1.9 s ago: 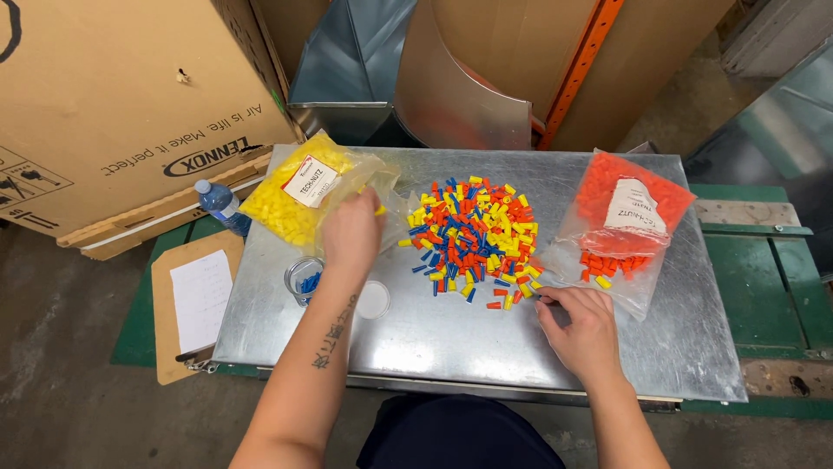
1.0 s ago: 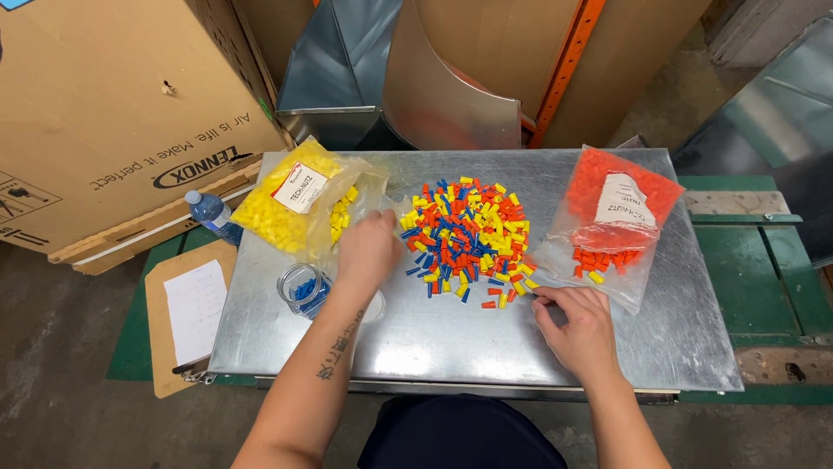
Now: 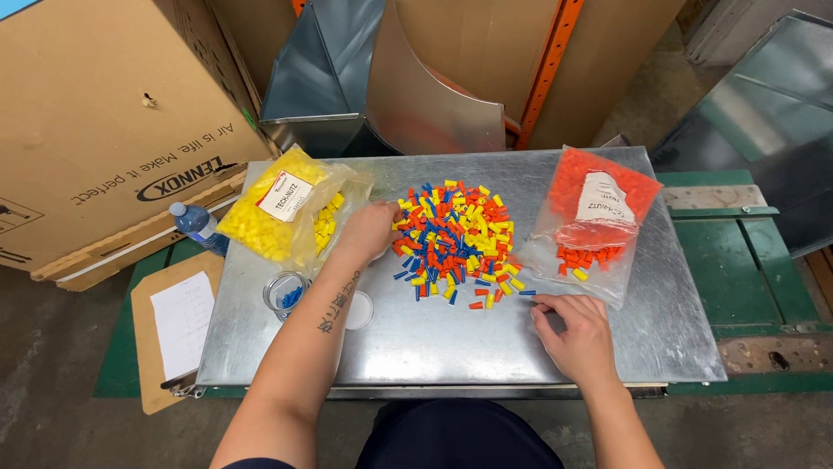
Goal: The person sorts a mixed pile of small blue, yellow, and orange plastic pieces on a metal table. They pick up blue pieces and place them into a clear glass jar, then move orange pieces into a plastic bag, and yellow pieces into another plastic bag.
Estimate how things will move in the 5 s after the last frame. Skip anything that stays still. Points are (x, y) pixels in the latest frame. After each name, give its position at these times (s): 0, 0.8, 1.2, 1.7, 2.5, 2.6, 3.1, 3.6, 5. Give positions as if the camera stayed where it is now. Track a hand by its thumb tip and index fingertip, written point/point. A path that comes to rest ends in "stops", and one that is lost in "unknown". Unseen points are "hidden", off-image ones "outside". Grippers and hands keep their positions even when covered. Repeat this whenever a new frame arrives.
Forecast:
yellow wire nut: hidden (390, 236) (389, 235) (336, 186) hidden hidden hidden hidden hidden
yellow wire nut: hidden hidden hidden (399, 222) (399, 221) (401, 221) (396, 218) (333, 187) hidden
left hand: (399, 238)/(399, 222) (369, 228)/(372, 226) (393, 241)/(391, 235) (362, 215)/(359, 204) (406, 229)/(400, 214) (406, 229)/(400, 217) (410, 229)/(406, 219) (352, 220)/(353, 202) (395, 264)/(395, 252)
right hand: (535, 311)/(533, 304) (522, 307)/(519, 298) (525, 309)/(522, 300) (524, 310)/(523, 300) (536, 314)/(533, 304) (532, 312)/(529, 303) (527, 309)/(525, 299) (526, 309)/(524, 298) (495, 316)/(488, 305)

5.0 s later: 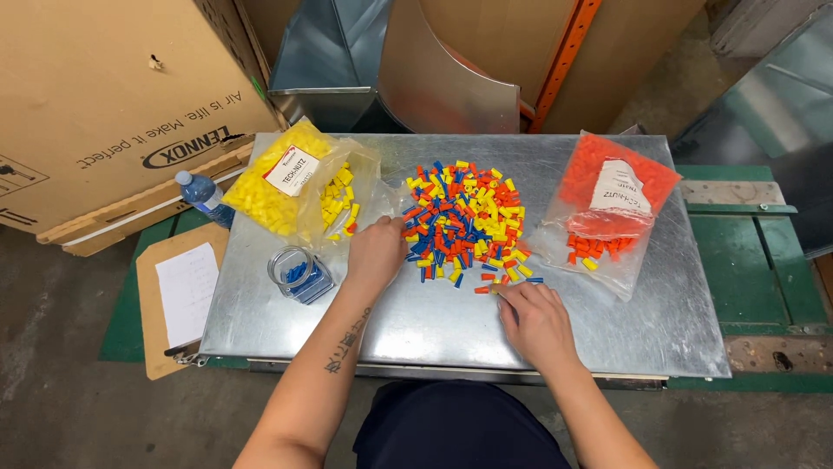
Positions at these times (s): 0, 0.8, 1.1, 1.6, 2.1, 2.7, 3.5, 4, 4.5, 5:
orange wire nut: (351, 228) (351, 228) (351, 228) (351, 228) (351, 228) (351, 228) (378, 223) (397, 219) (610, 246) hidden
yellow wire nut: (496, 288) (512, 279) (508, 279) (505, 278) (413, 239) (333, 219) hidden hidden hidden hidden
orange wire nut: hidden hidden hidden (414, 241) (387, 246) (323, 295) (287, 317) (315, 291) (484, 283) hidden
left hand: (401, 245)/(403, 233) (369, 235)/(365, 221) (406, 249)/(402, 236) (408, 243)/(401, 234) (389, 260)/(389, 253) (332, 300)/(326, 295) (296, 323)/(293, 309) (319, 299)/(320, 285) (485, 289)/(489, 279) (565, 239)/(574, 236)
right hand: (501, 302)/(494, 291) (515, 293)/(522, 284) (510, 289)/(519, 283) (507, 287)/(513, 282) (418, 246)/(421, 241) (339, 216)/(333, 208) (316, 222)/(315, 202) (382, 227)/(385, 221) (609, 250)/(614, 243) (592, 267)/(598, 262)

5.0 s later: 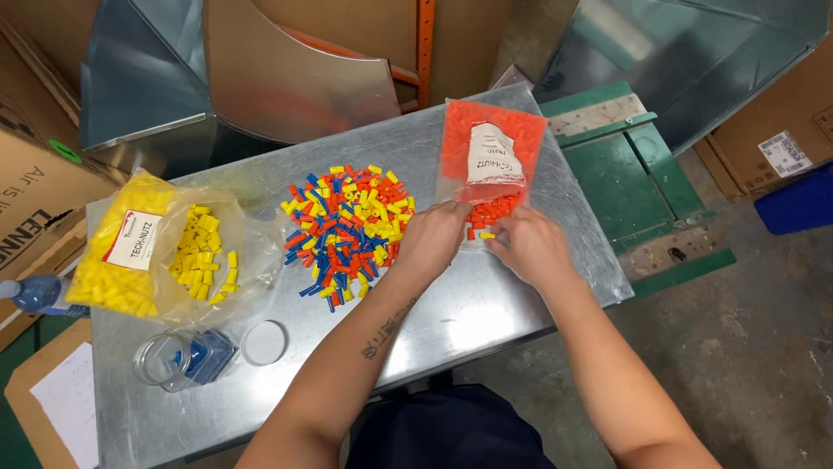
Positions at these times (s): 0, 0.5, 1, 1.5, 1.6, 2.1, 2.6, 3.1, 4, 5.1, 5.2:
yellow wire nut: (487, 236) (421, 265) hidden hidden hidden hidden hidden hidden hidden hidden hidden
yellow wire nut: hidden (392, 260) (197, 284) hidden hidden hidden hidden hidden hidden hidden hidden
yellow wire nut: hidden hidden hidden (317, 298) (321, 296) (227, 271) hidden hidden hidden hidden hidden
orange wire nut: (398, 298) (398, 298) (398, 298) (398, 298) (398, 298) (397, 298) (420, 285) (475, 234) hidden hidden hidden
left hand: (458, 227)/(466, 221) (399, 328)/(404, 320) (339, 392)/(343, 380) (315, 312)/(313, 298) (319, 305)/(316, 297) (229, 279)/(221, 274) (348, 306)/(339, 297) (359, 311)/(349, 302) (360, 305)/(353, 293) (240, 281)/(233, 264) (280, 285)/(277, 266)
right hand: (493, 244)/(497, 237) (398, 263)/(402, 255) (193, 297)/(195, 278) (390, 281)/(386, 272) (411, 298)/(406, 289) (393, 307)/(385, 295) (415, 298)/(415, 289) (468, 251)/(468, 234) (455, 253)/(450, 241) (397, 285)/(396, 276) (396, 284)/(394, 277)

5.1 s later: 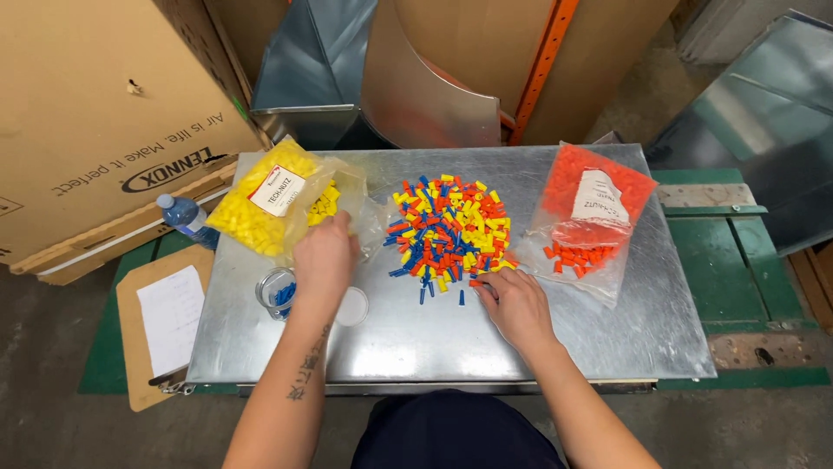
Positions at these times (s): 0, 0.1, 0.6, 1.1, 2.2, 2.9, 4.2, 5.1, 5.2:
orange wire nut: (476, 283) (475, 283) (548, 261) hidden hidden hidden hidden hidden hidden
yellow wire nut: hidden hidden hidden hidden (511, 282) (511, 282) (513, 309) (464, 280) (418, 257)
left hand: (353, 245)/(351, 230) (383, 260)/(384, 243) (435, 299)/(439, 291) (359, 241)/(358, 233) (419, 278)/(413, 270) (421, 279)/(413, 271) (529, 268)/(522, 262) (407, 294)/(407, 284) (396, 287)/(392, 274)
right hand: (480, 292)/(480, 284) (479, 291)/(478, 284) (547, 274)/(551, 266) (516, 300)/(513, 292) (518, 301)/(525, 301) (524, 292)/(535, 292) (514, 318)/(520, 311) (468, 285)/(467, 275) (422, 263)/(421, 253)

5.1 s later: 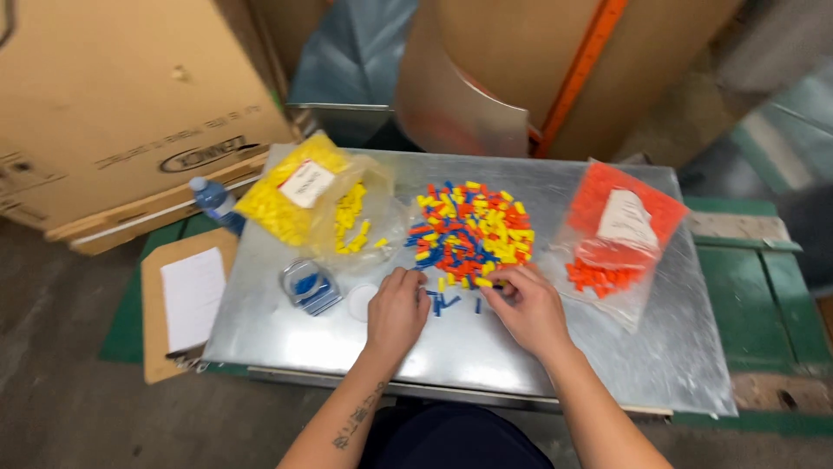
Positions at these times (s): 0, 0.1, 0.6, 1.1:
yellow wire nut: (483, 281) (439, 254) hidden hidden
left hand: (424, 289)/(425, 280) (414, 281)/(411, 268) (408, 276)/(399, 271) (415, 273)/(408, 269)
right hand: (487, 286)/(487, 276) (443, 259)/(443, 250) (407, 252)/(403, 251) (446, 300)/(450, 297)

